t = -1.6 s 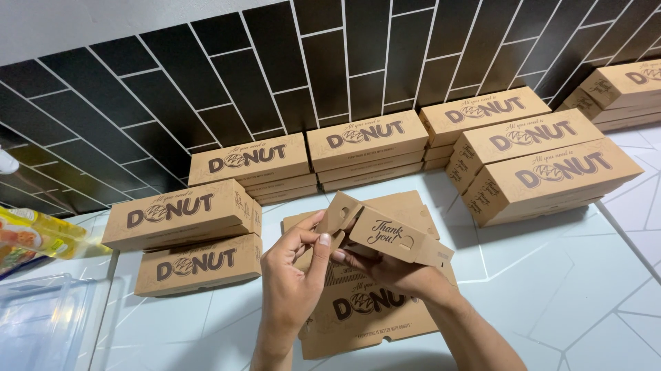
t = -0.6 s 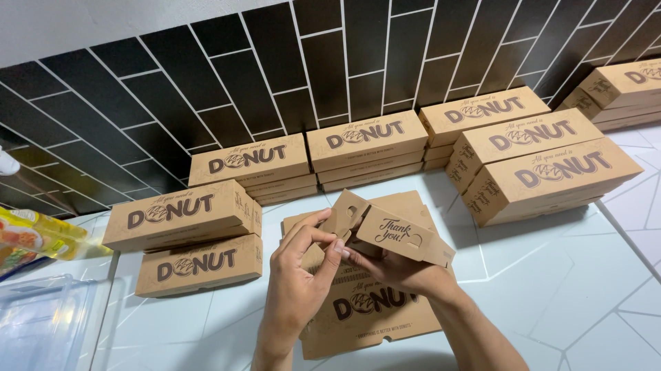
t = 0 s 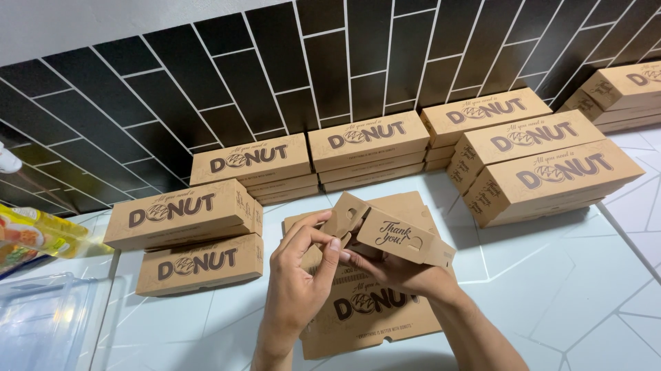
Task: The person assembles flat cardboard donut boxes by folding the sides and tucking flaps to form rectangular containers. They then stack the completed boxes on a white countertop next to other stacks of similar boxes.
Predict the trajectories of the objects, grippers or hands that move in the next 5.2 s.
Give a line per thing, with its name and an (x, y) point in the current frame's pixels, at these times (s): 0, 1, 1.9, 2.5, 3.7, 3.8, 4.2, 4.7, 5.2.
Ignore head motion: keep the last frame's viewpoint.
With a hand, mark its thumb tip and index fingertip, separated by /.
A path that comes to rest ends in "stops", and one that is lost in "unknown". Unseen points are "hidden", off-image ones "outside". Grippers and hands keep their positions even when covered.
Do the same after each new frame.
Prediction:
folded cardboard donut box: (380, 235) (380, 234) (377, 232) (362, 248) (358, 267) (358, 264) (357, 266) (355, 254) (352, 254)
left hand: (336, 240)/(342, 251) (332, 242)/(341, 249) (343, 246)/(329, 207) (337, 276)/(334, 236) (295, 290)/(288, 270) (300, 289)/(288, 260) (306, 294)/(289, 260) (289, 290)/(287, 249) (282, 292)/(286, 250)
right hand: (383, 240)/(341, 245) (376, 237)/(357, 224) (355, 273)/(346, 237) (354, 279)/(343, 244) (426, 261)/(404, 232) (418, 259)/(399, 227) (411, 268)/(397, 228) (426, 261)/(409, 217) (416, 262)/(406, 222)

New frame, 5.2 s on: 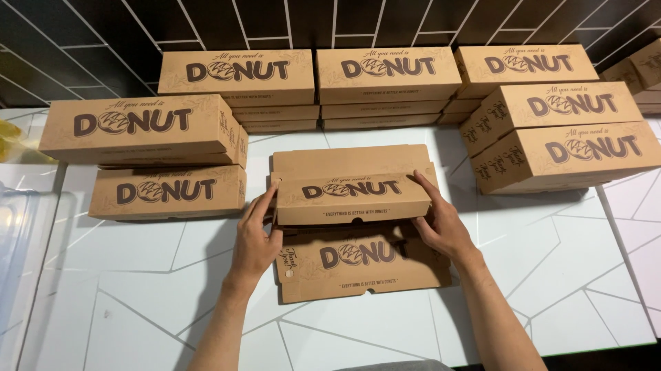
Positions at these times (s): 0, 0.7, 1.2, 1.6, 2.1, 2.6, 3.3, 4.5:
folded cardboard donut box: (352, 199) (354, 199) (354, 201) (353, 196) (355, 195) (353, 187) (350, 191) (341, 191)
left hand: (269, 230)/(277, 184) (275, 232)/(287, 190) (290, 218)/(287, 190) (317, 226)/(303, 194) (364, 225)/(374, 191) (378, 202)/(369, 171) (374, 212)/(371, 177) (299, 201)/(291, 176)
right hand: (418, 217)/(417, 172) (422, 220)/(415, 178) (422, 205)/(414, 180) (424, 207)/(421, 174) (405, 218)/(415, 167) (408, 197)/(430, 170) (414, 195)/(429, 167) (380, 217)/(376, 182)

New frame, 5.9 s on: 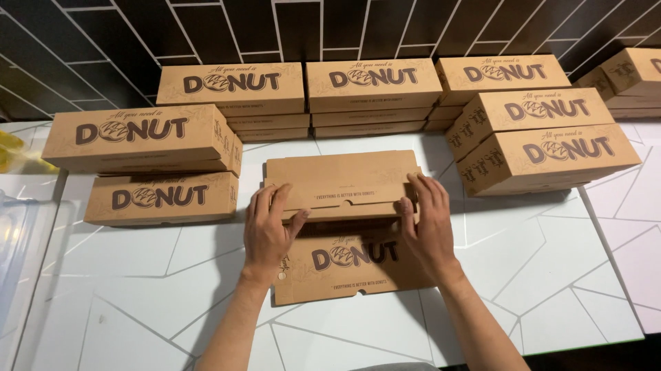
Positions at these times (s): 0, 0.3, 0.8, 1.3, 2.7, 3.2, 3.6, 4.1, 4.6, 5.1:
folded cardboard donut box: (346, 202) (346, 202) (345, 201) (343, 201) (344, 198) (342, 207) (346, 209) (347, 215) (346, 213) (338, 220)
left hand: (312, 212)/(291, 187) (346, 222)/(341, 190) (339, 223)/(325, 194) (299, 211)/(290, 182) (328, 239)/(331, 210) (288, 232)/(258, 191) (299, 234)/(296, 207) (312, 234)/(311, 210) (291, 231)/(278, 209) (312, 244)/(311, 232)
right hand: (400, 201)/(405, 179) (345, 236)/(340, 202) (359, 226)/(364, 193) (396, 209)/(409, 177) (358, 234)/(357, 204) (397, 214)/(405, 190) (393, 222)/(405, 192) (389, 225)/(392, 199) (398, 211)/(405, 189) (400, 212)/(397, 194)

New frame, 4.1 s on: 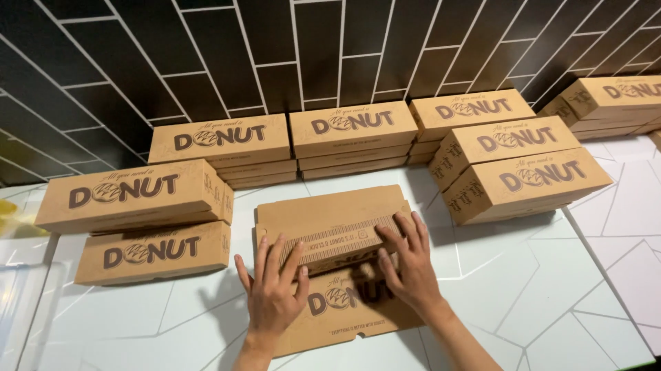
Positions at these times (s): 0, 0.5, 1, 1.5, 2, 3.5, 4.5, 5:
folded cardboard donut box: (336, 247) (340, 242) (334, 248) (166, 264) (149, 242) (144, 238) stops
flat cardboard donut box blank: (339, 278) (339, 278) (339, 278) (339, 278) (339, 278) (341, 252) (345, 266) (342, 255)
left hand: (304, 269)/(302, 245) (284, 267)/(270, 246) (304, 278)/(304, 266) (148, 283)/(140, 276) (118, 260)/(88, 287) (278, 322)/(297, 304) (280, 212)/(272, 202) (328, 214)/(315, 184)
right hand: (378, 253)/(378, 228) (386, 239)/(391, 217) (387, 239)/(383, 223) (414, 240)/(403, 228) (403, 246)/(398, 233) (436, 279)/(413, 270) (375, 231)/(383, 195) (337, 269)/(336, 233)

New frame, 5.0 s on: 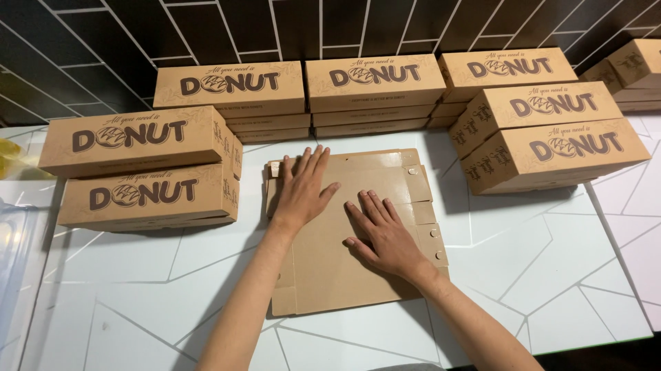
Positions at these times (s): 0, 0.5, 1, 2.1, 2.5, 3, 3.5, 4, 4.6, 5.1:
flat cardboard donut box blank: (353, 229) (346, 241) (341, 239) (328, 248) (329, 248) (324, 253) (332, 251) (338, 246) (347, 247) (349, 241)
left hand: (339, 184)/(327, 151) (338, 203)/(337, 179) (314, 197)/(296, 172) (326, 204)/(321, 178) (339, 211)/(333, 181) (329, 204)/(314, 178) (329, 204)/(315, 177) (329, 201)/(311, 177) (330, 203)/(316, 176) (323, 198)/(306, 172)
right hand: (346, 241)/(346, 205) (351, 223)/(353, 193) (370, 188)/(389, 165) (358, 199)/(361, 173) (340, 209)/(347, 178) (356, 197)/(368, 173) (366, 205)/(369, 173) (366, 194)/(382, 169) (363, 195)/(380, 169) (378, 187)/(400, 166)

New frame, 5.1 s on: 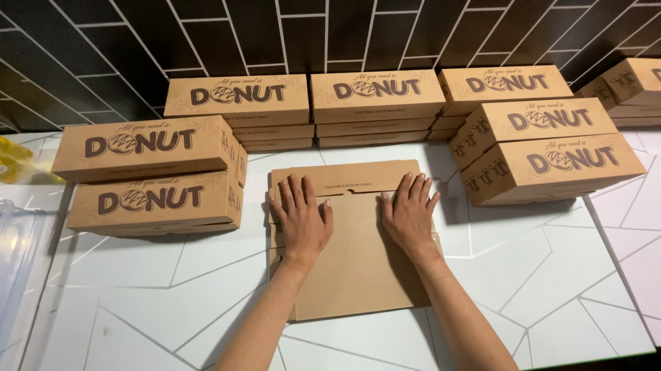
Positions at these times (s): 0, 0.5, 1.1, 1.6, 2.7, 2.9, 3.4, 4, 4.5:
left hand: (327, 204)/(310, 179) (323, 201)/(308, 178) (326, 202)/(316, 180) (366, 264)/(363, 236) (372, 267)/(368, 255) (348, 233)/(341, 203) (336, 224)/(323, 195) (348, 231)/(347, 203) (348, 230)/(341, 203)
right hand: (382, 195)/(403, 174) (380, 196)/(389, 174) (375, 202)/(384, 177) (372, 201)/(369, 181) (381, 251)/(372, 226) (370, 255)/(370, 223) (356, 221)/(364, 191) (354, 229)/(354, 199) (362, 221)/(374, 192)

